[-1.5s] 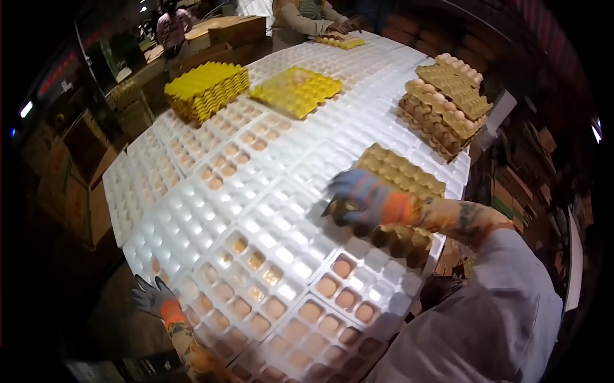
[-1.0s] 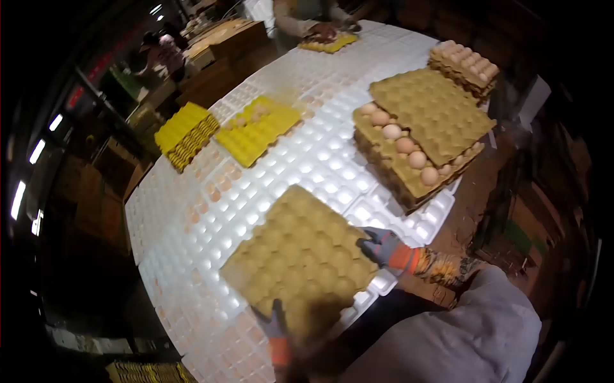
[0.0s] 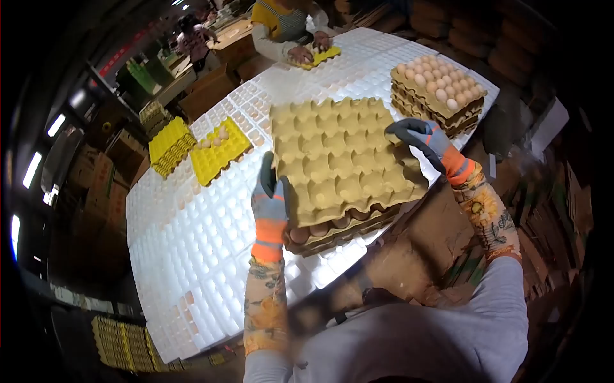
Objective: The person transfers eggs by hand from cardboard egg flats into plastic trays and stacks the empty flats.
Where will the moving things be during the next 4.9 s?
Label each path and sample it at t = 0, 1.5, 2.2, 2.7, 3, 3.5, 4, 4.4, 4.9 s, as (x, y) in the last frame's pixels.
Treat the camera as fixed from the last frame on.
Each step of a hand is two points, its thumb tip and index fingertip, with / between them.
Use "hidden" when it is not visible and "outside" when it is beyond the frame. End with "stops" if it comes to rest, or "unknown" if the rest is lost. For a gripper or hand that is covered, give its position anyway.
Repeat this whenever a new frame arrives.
empty cardboard egg flat: (345, 161) (346, 153) (388, 56) (420, 61) stops
handful of eggs: hidden hidden (296, 234) (297, 233) (283, 219) (270, 206) (256, 209) (188, 314) (175, 283)
handful of eggs: hidden hidden hidden hidden (311, 205) (304, 191) (315, 225) (231, 271) (185, 285)
left hand: (281, 180)/(270, 159) (308, 173)/(278, 160) (244, 172)/(234, 156) (300, 241)/(288, 223) (287, 226)/(281, 213) (283, 213)/(272, 190) (271, 209)/(258, 200) (198, 310)/(189, 310) (182, 283)/(176, 278)
right hand: (399, 134)/(394, 126) (397, 134)/(387, 122) (429, 93)/(424, 86) (344, 170)/(337, 156) (314, 208)/(314, 199) (304, 189)/(304, 180) (324, 230)/(312, 213) (235, 282)/(224, 262) (184, 286)/(180, 277)

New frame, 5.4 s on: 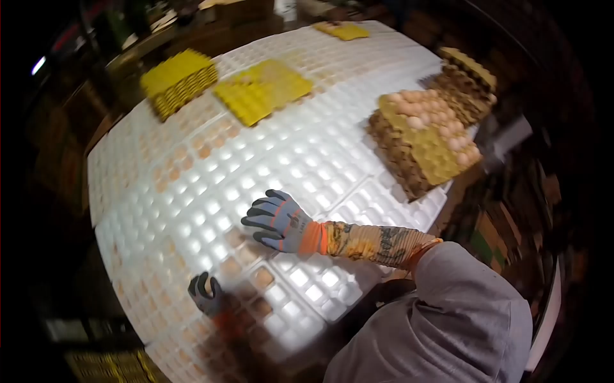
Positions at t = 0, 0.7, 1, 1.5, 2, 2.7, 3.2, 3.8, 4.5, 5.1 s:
handful of eggs: hidden (413, 109) (394, 114) (405, 93) (334, 140) (181, 277) hidden hidden hidden hidden
handful of eggs: hidden (473, 114) (437, 114) (429, 111) (422, 105) (193, 260) hidden hidden hidden hidden
handful of eggs: hidden hidden hidden hidden hidden hidden hidden (433, 103) (447, 82) (446, 71)
handful of eggs: hidden hidden hidden hidden hidden hidden hidden (419, 97) (419, 96) (434, 98)
left hand: (211, 280)/(203, 274) (425, 136)/(415, 114) (395, 101)/(392, 97) (409, 91)/(398, 77) (342, 140)/(324, 138) (184, 278)/(171, 272) (175, 256)/(166, 252) (425, 115)/(420, 101) (419, 103)/(412, 88) (438, 107)/(429, 96)
right hand: (263, 235)/(249, 219) (471, 106)/(465, 113) (440, 120)/(436, 110) (434, 122)/(427, 112) (424, 114)/(418, 102) (186, 254)/(176, 245) (200, 238)/(190, 225) (438, 107)/(430, 97) (446, 79)/(433, 74) (451, 74)/(443, 72)

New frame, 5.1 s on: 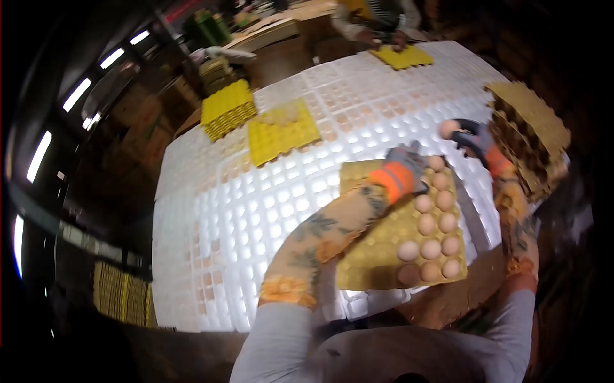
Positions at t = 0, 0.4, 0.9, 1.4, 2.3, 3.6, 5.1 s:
handful of eggs: (451, 129) (418, 115) (195, 243) (180, 231) hidden hidden hidden
handful of eggs: (418, 172) (385, 176) (172, 257) (176, 245) hidden hidden hidden
handful of eggs: hidden hidden hidden hidden hidden (441, 186) (467, 161)
left hand: (421, 188)/(418, 167) (384, 190)/(373, 172) (176, 257)/(171, 257) (180, 243)/(176, 240) (179, 261)/(179, 260) (314, 215)/(316, 195) (431, 230)/(434, 205)
right hand: (454, 136)/(450, 130) (422, 128)/(412, 125) (193, 247)/(197, 239) (177, 236)/(176, 227) (179, 259)/(178, 253) (432, 200)/(453, 193) (464, 158)/(459, 151)

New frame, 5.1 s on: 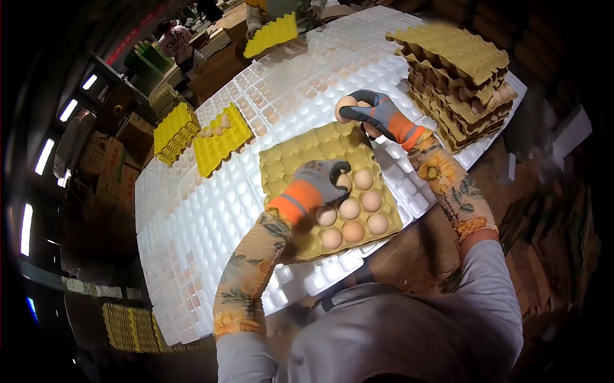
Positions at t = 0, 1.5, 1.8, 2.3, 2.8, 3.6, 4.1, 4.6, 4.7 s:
handful of eggs: (355, 112) (152, 233) (152, 221) hidden hidden hidden hidden hidden hidden
handful of eggs: (342, 182) (148, 244) (146, 236) hidden hidden hidden hidden hidden hidden
handful of eggs: hidden hidden hidden hidden hidden (403, 187) (412, 193) (378, 190) (357, 163)
handful of eggs: hidden hidden hidden hidden hidden (337, 240) (352, 216) (347, 228) (297, 235)
left hand: (341, 188)/(341, 164) (150, 243)/(147, 242) (148, 235)/(146, 232) (142, 218)/(141, 215) (155, 215)/(150, 211) (342, 253)/(343, 223) (354, 209)/(347, 188) (349, 236)/(348, 220) (352, 236)/(346, 222)
right hand: (345, 111)/(347, 105) (153, 239)/(154, 229) (155, 228)/(153, 222) (153, 218)/(150, 214) (246, 157)/(252, 144) (393, 186)/(385, 170) (403, 211)/(390, 183) (380, 216)/(376, 190) (358, 180)/(356, 156)

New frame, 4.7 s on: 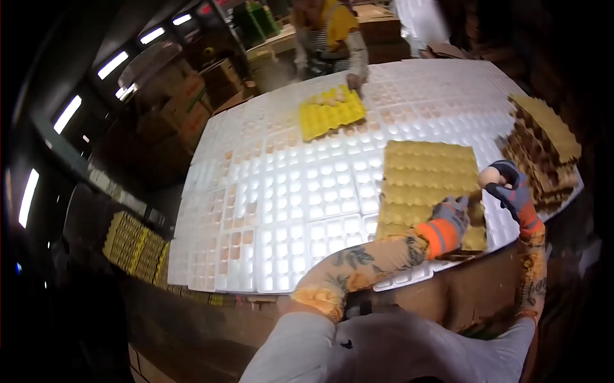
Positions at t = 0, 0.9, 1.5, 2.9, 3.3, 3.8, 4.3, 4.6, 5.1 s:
cardboard egg flat: (430, 194) (430, 194) (430, 194) (430, 194) (430, 194) (435, 201) (326, 136) (332, 147) (332, 147)
handful of eggs: (491, 177) (212, 164) (209, 160) hidden hidden hidden hidden hidden hidden
handful of eggs: (414, 220) (204, 176) hidden hidden hidden hidden hidden hidden hidden
handful of eggs: hidden hidden hidden hidden hidden hidden (404, 229) (405, 229) (393, 235)
handful of eggs: hidden hidden hidden hidden hidden hidden (465, 218) (447, 214) (444, 235)
left hand: (452, 239)/(450, 227) (207, 177)/(202, 175) (198, 166)/(197, 167) (190, 176)/(185, 179) (204, 167)/(197, 161) (384, 231)/(379, 198) (319, 167)/(302, 150) (406, 250)/(417, 225) (393, 242)/(401, 224)
right hand: (489, 190)/(491, 172) (209, 171)/(215, 161) (206, 159)/(207, 156) (201, 164)/(201, 161) (460, 155)/(471, 157) (469, 202)/(481, 213) (465, 226)/(464, 209) (446, 218)/(447, 209) (441, 245)/(443, 233)

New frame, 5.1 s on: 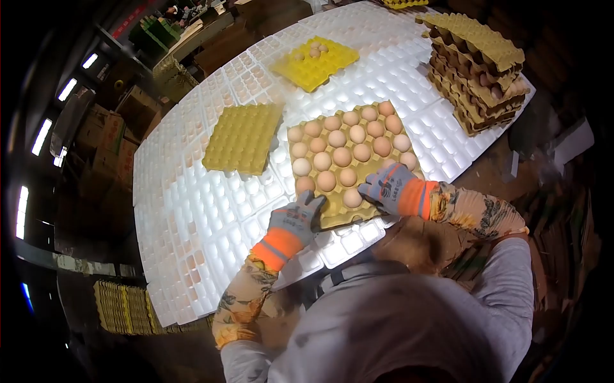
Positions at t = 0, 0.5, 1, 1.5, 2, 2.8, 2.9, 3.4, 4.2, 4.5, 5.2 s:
handful of eggs: (312, 213) (318, 170) (197, 215) (138, 229) (133, 227) hidden hidden hidden hidden hidden hidden
handful of eggs: (374, 191) (348, 182) (227, 189) (140, 223) (140, 218) hidden hidden hidden hidden hidden hidden
handful of eggs: hidden hidden hidden hidden hidden hidden hidden hidden (303, 187) (251, 189) (317, 160)
handful of eggs: hidden hidden hidden hidden hidden hidden hidden hidden (335, 154) (360, 132) (330, 134)
left hand: (316, 219)/(318, 197) (324, 188)/(321, 168) (202, 217)/(204, 208) (141, 227)/(138, 229) (132, 224)/(127, 228) (132, 218)/(129, 217) (134, 218)/(131, 216) (140, 216)/(133, 213) (307, 200)/(301, 178) (249, 186)/(250, 173) (316, 165)/(311, 150)
right hand: (375, 204)/(372, 189) (357, 206)/(350, 192) (228, 194)/(226, 181) (140, 229)/(144, 220) (140, 220)/(141, 215) (131, 210)/(129, 206) (136, 214)/(135, 210) (206, 141)/(213, 127) (333, 161)/(333, 149) (346, 140)/(341, 131) (338, 144)/(331, 131)

